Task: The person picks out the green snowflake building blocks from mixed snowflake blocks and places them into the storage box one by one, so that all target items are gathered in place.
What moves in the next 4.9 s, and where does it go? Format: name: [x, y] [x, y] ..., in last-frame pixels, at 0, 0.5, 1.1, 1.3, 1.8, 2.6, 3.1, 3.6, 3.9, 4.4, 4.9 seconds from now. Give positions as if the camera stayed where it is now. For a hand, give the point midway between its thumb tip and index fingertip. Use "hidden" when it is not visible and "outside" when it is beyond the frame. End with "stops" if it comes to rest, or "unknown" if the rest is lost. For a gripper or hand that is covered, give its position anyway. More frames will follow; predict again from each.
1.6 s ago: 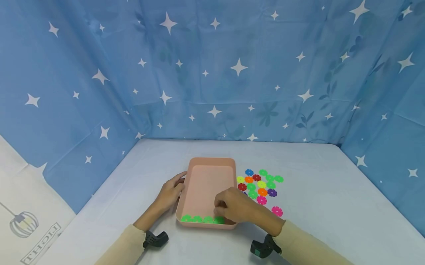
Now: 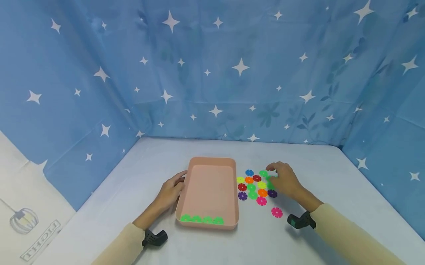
green snowflake block: [279, 180] [279, 180] [279, 180] [279, 180] [280, 180] [279, 173] [270, 171] [257, 174] [254, 175] [244, 179] [237, 186]
right hand: [271, 174] [281, 178] [282, 181] [282, 181] [282, 184] [281, 172] [273, 169] [260, 173] [257, 175] [248, 179] [239, 184]

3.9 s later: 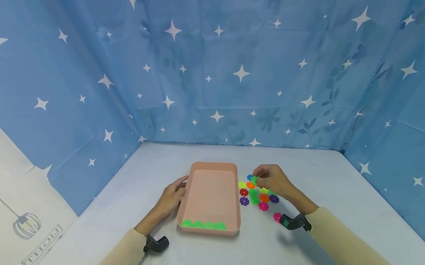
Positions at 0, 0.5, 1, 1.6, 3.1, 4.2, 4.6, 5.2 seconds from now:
green snowflake block: [255, 180] [245, 184] [238, 191] [232, 205] [231, 225] stops
right hand: [259, 180] [249, 184] [240, 190] [236, 204] [231, 225] [234, 204] [250, 188] [259, 192]

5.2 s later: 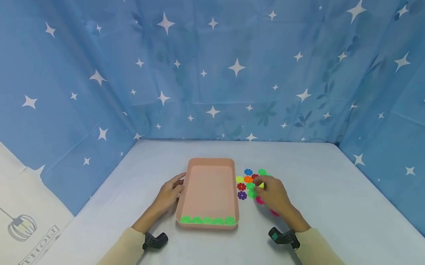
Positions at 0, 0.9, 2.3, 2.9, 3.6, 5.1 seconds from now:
green snowflake block: [252, 194] [253, 194] [240, 179] [218, 182] [202, 191] [188, 210]
right hand: [257, 186] [255, 195] [243, 179] [220, 182] [204, 189] [191, 207]

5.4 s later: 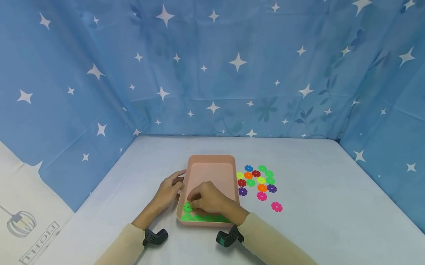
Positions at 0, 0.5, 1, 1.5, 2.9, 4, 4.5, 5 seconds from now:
right hand: [192, 205] [192, 205] [191, 203] [197, 188] [254, 175] [254, 183] [255, 183] [253, 179]

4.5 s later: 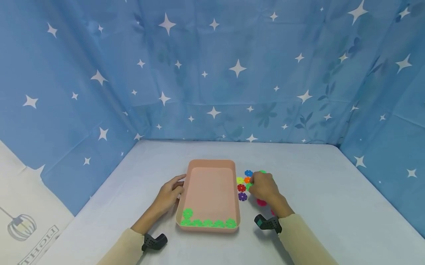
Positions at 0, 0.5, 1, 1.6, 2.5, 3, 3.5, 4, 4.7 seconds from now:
green snowflake block: [250, 187] [249, 181] [245, 174] [230, 178] [210, 194] [202, 203] [199, 208] [198, 212] [198, 213]
right hand: [255, 188] [253, 184] [249, 173] [233, 177] [212, 193] [204, 201] [201, 208] [201, 212] [200, 213]

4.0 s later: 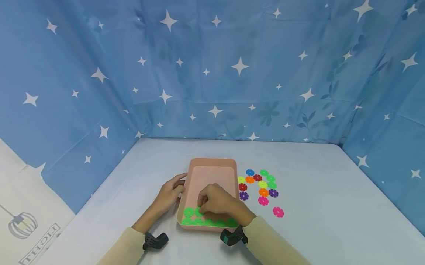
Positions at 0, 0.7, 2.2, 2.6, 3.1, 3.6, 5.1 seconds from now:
green snowflake block: [264, 173] [264, 173] [264, 173] [264, 172] [264, 172] [264, 171] [263, 164]
right hand: [202, 211] [201, 212] [230, 172] [242, 167] [263, 167] [265, 174] [263, 166]

